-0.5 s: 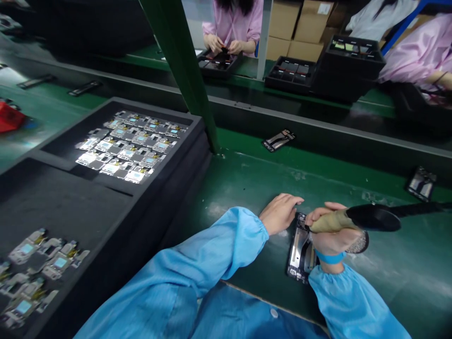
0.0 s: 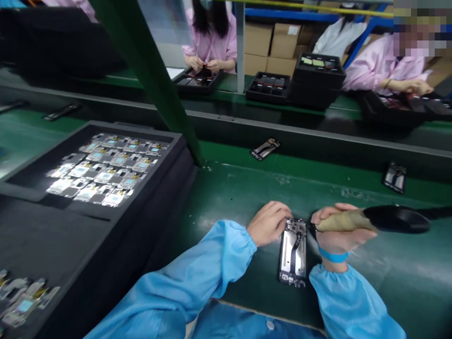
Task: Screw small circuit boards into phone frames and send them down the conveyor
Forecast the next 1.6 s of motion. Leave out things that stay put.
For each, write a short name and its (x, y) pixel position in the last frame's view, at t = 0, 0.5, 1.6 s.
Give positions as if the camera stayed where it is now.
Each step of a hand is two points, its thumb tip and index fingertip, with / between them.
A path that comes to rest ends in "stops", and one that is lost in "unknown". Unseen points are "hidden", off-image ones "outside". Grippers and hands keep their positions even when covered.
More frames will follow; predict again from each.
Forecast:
black phone frame with silver interior: (293, 252) (298, 223) (326, 161)
tape-wrapped electric screwdriver: (364, 220) (360, 211) (347, 207)
left hand: (285, 219)/(293, 220) (294, 255)/(293, 243) (278, 165)/(282, 160)
right hand: (379, 234)/(336, 206) (375, 216)/(343, 201) (356, 214)/(333, 200)

